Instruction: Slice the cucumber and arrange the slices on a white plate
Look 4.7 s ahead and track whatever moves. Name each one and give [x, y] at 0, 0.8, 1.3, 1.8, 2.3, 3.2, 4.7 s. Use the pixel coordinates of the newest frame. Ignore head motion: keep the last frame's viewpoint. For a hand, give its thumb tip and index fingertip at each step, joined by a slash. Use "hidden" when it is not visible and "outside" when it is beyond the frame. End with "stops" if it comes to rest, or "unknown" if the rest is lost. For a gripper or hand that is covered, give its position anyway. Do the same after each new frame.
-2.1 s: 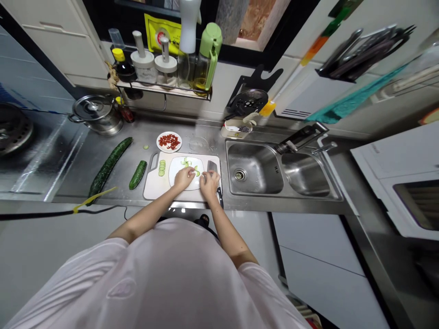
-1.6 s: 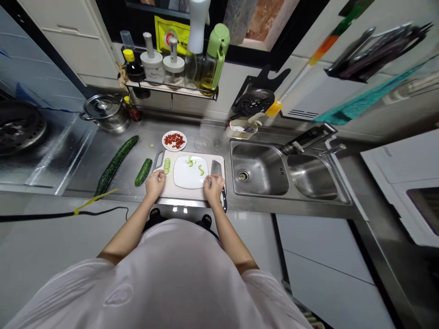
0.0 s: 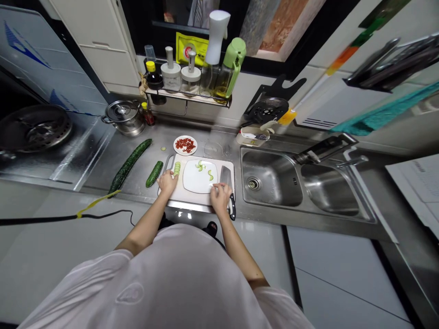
thin cucumber slice: [176, 174] [182, 169] [190, 171] [195, 166] [198, 166] [210, 173] [211, 173]
left hand: [177, 175]/[173, 175] [182, 170]/[178, 170] [190, 171]/[187, 168] [187, 165]/[198, 180] [196, 164]/[198, 169] [208, 170]/[205, 170] [207, 176]/[207, 175]
right hand: [214, 188]/[213, 186] [206, 178]/[204, 175] [193, 167]/[192, 167] [199, 164]/[198, 167] [204, 166]/[203, 168] [214, 170]/[213, 171] [216, 173]/[215, 172]

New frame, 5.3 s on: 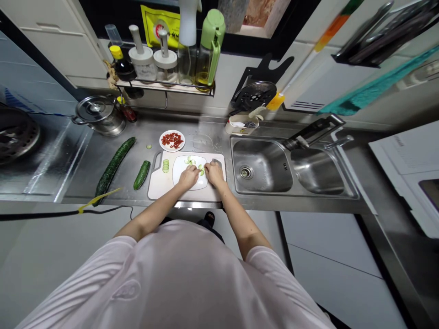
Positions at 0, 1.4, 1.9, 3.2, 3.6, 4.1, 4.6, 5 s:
left hand: [198, 174]/[201, 171] [197, 175]/[202, 171] [193, 176]/[198, 172] [166, 168]/[164, 164] [166, 167]/[163, 164] [166, 167]/[163, 162] [164, 168]/[164, 162] [162, 165]/[159, 163]
right hand: [206, 168]/[205, 168] [207, 170]/[206, 167] [208, 178]/[208, 174] [198, 178]/[195, 176] stops

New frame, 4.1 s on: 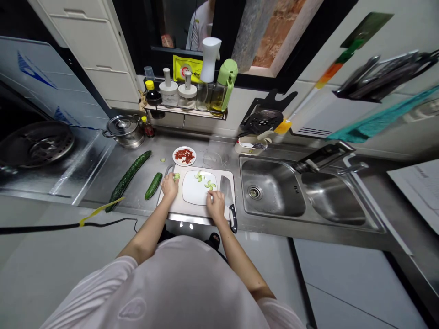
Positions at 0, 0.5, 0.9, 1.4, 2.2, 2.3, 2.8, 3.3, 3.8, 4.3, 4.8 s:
thin cucumber slice: [176, 178] [175, 179] [173, 180] [180, 180] [194, 182] [197, 180] [201, 182] [202, 179] [202, 179] [203, 182] [201, 197]
left hand: [177, 180]/[174, 175] [175, 181]/[175, 175] [174, 178]/[171, 176] [179, 171]/[179, 172] [187, 172]/[189, 176] [188, 173]/[191, 181] [200, 173]/[199, 178] [202, 179]/[200, 172] [203, 179]/[200, 172] [202, 182]/[200, 178] [199, 193]/[198, 188]
right hand: [210, 195]/[207, 193] [209, 196]/[206, 194] [208, 196]/[205, 194] [199, 184]/[196, 181] [197, 180]/[197, 181] [199, 178]/[199, 179] [204, 179]/[204, 179] [204, 179]/[205, 181] [205, 180]/[204, 182] [205, 185]/[204, 186] [203, 196]/[201, 197]

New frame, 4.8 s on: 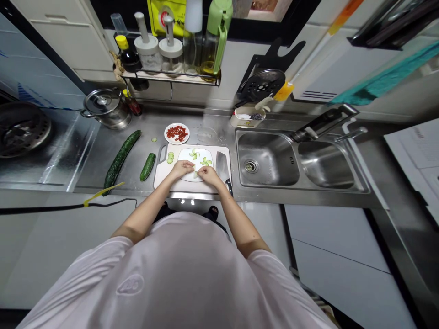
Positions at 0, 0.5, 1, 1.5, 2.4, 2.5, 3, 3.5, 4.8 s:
thin cucumber slice: [170, 160] [170, 160] [170, 160] [170, 160] [170, 160] [170, 160] [170, 160] [170, 160] [180, 159]
left hand: [194, 170]/[194, 166] [191, 173]/[193, 170] [192, 173]/[194, 170] [192, 173]/[194, 170] [192, 173]/[194, 171] [192, 173]/[194, 170] [192, 173]/[194, 170] [175, 165]/[175, 162] [179, 160]/[176, 157]
right hand: [199, 173]/[198, 174] [199, 175]/[198, 176] [197, 177]/[195, 175] [195, 177]/[195, 177] [195, 178]/[195, 177] [195, 177]/[194, 178] [195, 176]/[194, 176] [196, 175]/[194, 176] [201, 162]/[198, 160]

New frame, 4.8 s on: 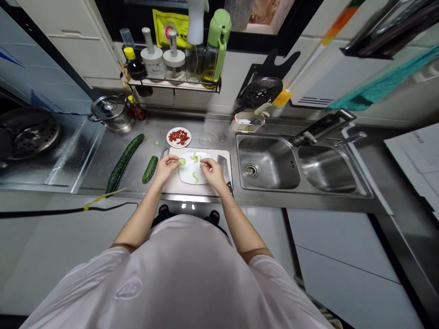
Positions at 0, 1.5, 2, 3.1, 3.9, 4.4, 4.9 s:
thin cucumber slice: [182, 162] [192, 164] [188, 161] [188, 160] [189, 159] [193, 166] [195, 175]
left hand: [181, 163]/[178, 159] [190, 160]/[195, 167] [190, 165]/[185, 161] [191, 163]/[183, 159] [190, 163]/[184, 156] [192, 169]/[189, 165] [192, 176]/[191, 176]
right hand: [202, 165]/[200, 162] [194, 159]/[194, 162] [193, 160]/[194, 163] [194, 161]/[195, 165] [194, 161]/[194, 164] [197, 166]/[199, 167] [198, 174]/[200, 175]

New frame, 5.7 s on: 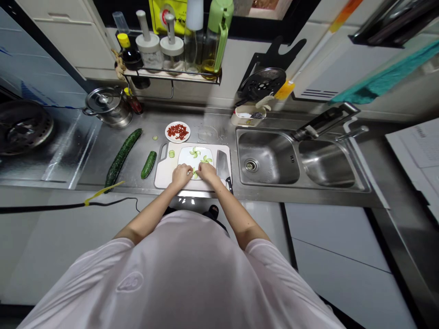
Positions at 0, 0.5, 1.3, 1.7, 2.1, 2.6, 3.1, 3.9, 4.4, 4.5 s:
left hand: [191, 172]/[193, 171] [190, 175]/[195, 173] [190, 175]/[195, 174] [190, 175]/[195, 173] [190, 175]/[195, 174] [190, 176]/[195, 174] [190, 176]/[195, 174] [171, 156]/[170, 152] stops

